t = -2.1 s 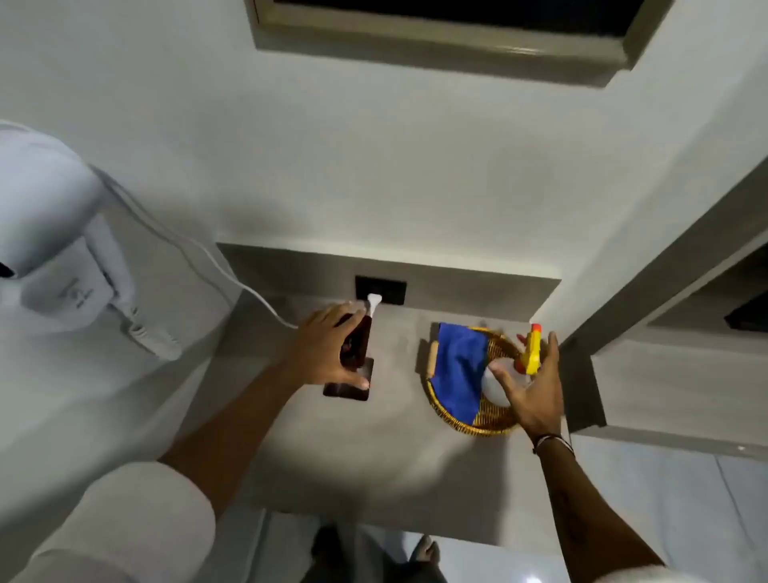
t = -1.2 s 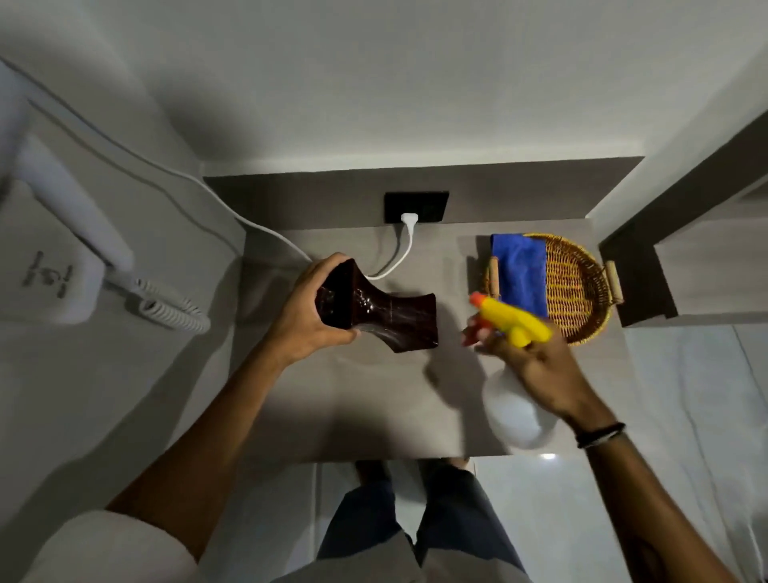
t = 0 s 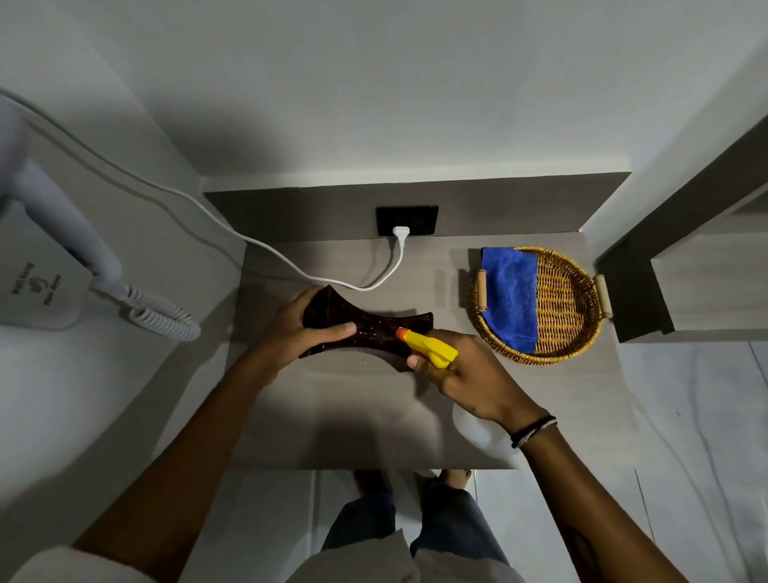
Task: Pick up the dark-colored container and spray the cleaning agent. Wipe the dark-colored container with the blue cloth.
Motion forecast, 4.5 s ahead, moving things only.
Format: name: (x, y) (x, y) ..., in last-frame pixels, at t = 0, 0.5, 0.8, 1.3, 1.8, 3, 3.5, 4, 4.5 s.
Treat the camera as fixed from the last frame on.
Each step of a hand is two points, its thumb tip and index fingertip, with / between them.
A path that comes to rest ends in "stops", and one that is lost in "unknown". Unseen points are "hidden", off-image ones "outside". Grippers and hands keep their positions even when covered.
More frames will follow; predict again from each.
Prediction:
dark red vase-shaped container: (367, 329) (372, 328) (370, 330) (367, 331) (371, 333) (384, 334) (382, 335) stops
white spray bottle with yellow trigger: (466, 397) (473, 390) (469, 394) (456, 394) (467, 403) (585, 292) (577, 294) stops
blue cloth: (509, 297) (509, 297) (509, 297) (509, 297) (509, 297) (509, 297) (509, 297) (509, 297) (510, 274)
left hand: (353, 329)/(337, 287) (345, 360)/(344, 291) (348, 310)/(333, 301) (353, 331)/(341, 284) (351, 330)/(336, 306) (382, 349)/(360, 288) (382, 373)/(374, 300) (383, 370)/(374, 295) (377, 369)/(372, 294)
right hand: (409, 354)/(424, 362) (419, 347)/(428, 349) (412, 354)/(404, 326) (400, 353)/(415, 354) (415, 360)/(428, 362) (583, 241)/(591, 238) (583, 257)/(597, 246) (516, 334)/(516, 313) (499, 296)/(511, 258)

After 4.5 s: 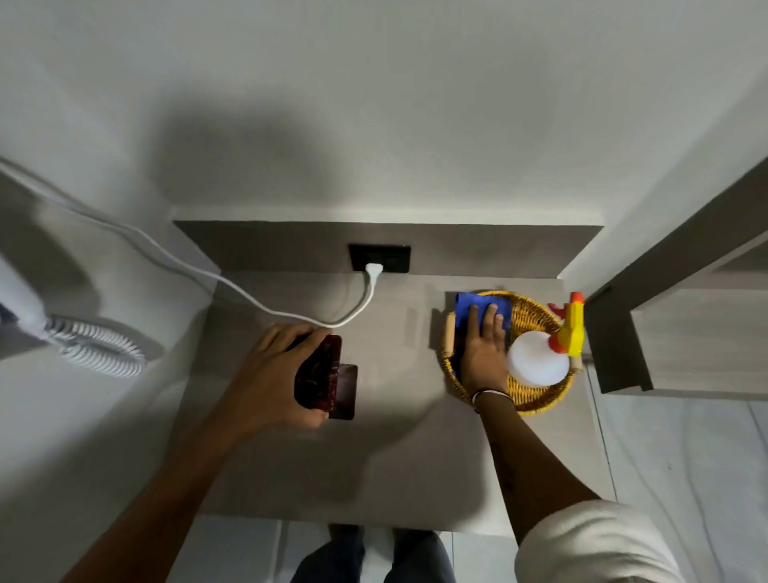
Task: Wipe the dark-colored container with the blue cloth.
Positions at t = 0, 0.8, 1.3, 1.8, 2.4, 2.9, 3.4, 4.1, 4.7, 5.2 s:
dark red vase-shaped container: (326, 380) (256, 373) (255, 374) (256, 376) (244, 390) (277, 378) (300, 389) (280, 386) (314, 400) (283, 384)
blue cloth: (481, 320) (272, 393) (275, 395) (285, 398) (262, 349) (351, 379) (372, 413) (305, 387) (286, 384) (348, 391)
left hand: (322, 420)/(327, 337) (250, 409)/(270, 333) (243, 412)/(256, 335) (243, 414)/(261, 333) (250, 412)/(268, 332) (248, 412)/(261, 332) (264, 353)/(269, 319) (253, 422)/(269, 355) (249, 426)/(262, 362) (251, 427)/(262, 345)
right hand: (470, 342)/(483, 303) (279, 405)/(286, 354) (275, 410)/(283, 354) (286, 419)/(295, 363) (279, 390)/(255, 334) (343, 419)/(357, 369) (375, 410)/(371, 375) (288, 419)/(309, 360) (267, 420)/(288, 360) (335, 428)/(355, 378)

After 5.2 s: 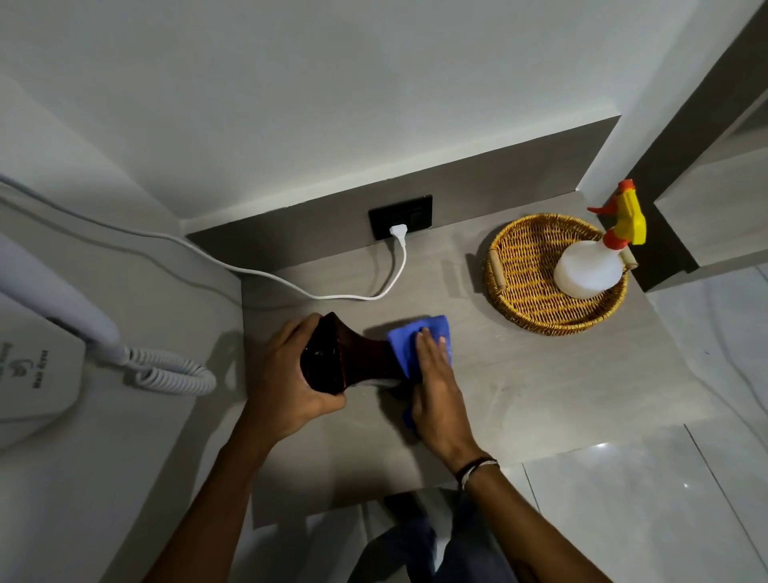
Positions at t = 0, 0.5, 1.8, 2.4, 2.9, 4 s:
dark red vase-shaped container: (362, 356) (414, 340) (378, 364) (391, 356) (409, 353) (406, 358)
blue cloth: (419, 351) (364, 338) (449, 369) (448, 354) (360, 359) (348, 352)
left hand: (347, 405)/(328, 325) (355, 393)/(331, 317) (340, 333)/(309, 307) (383, 388)/(346, 306) (373, 383)/(352, 322) (358, 396)/(336, 329)
right hand: (421, 388)/(425, 334) (359, 401)/(335, 348) (449, 361)/(433, 336) (451, 341)/(433, 327) (388, 388)/(371, 336) (367, 393)/(353, 339)

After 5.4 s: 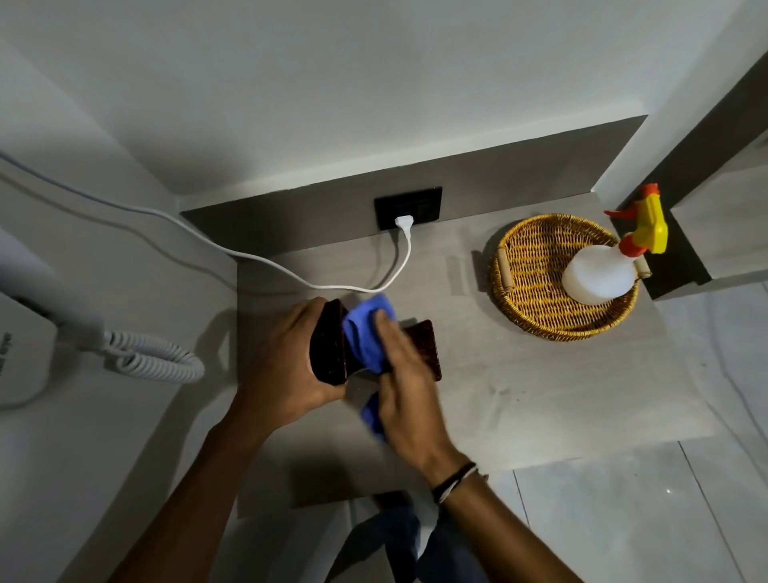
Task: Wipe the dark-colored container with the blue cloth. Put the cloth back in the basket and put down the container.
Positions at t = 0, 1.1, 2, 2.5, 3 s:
dark red vase-shaped container: (348, 347) (365, 348) (378, 348) (411, 320) (412, 324)
blue cloth: (370, 349) (424, 347) (465, 344) (530, 252) (570, 272)
left hand: (336, 383)/(329, 316) (344, 392)/(325, 312) (367, 385)/(347, 297) (436, 368)/(389, 271) (450, 330)/(383, 274)
right hand: (394, 368)/(384, 317) (427, 384)/(423, 329) (493, 386)/(487, 325) (535, 279)/(541, 234) (513, 279)/(524, 234)

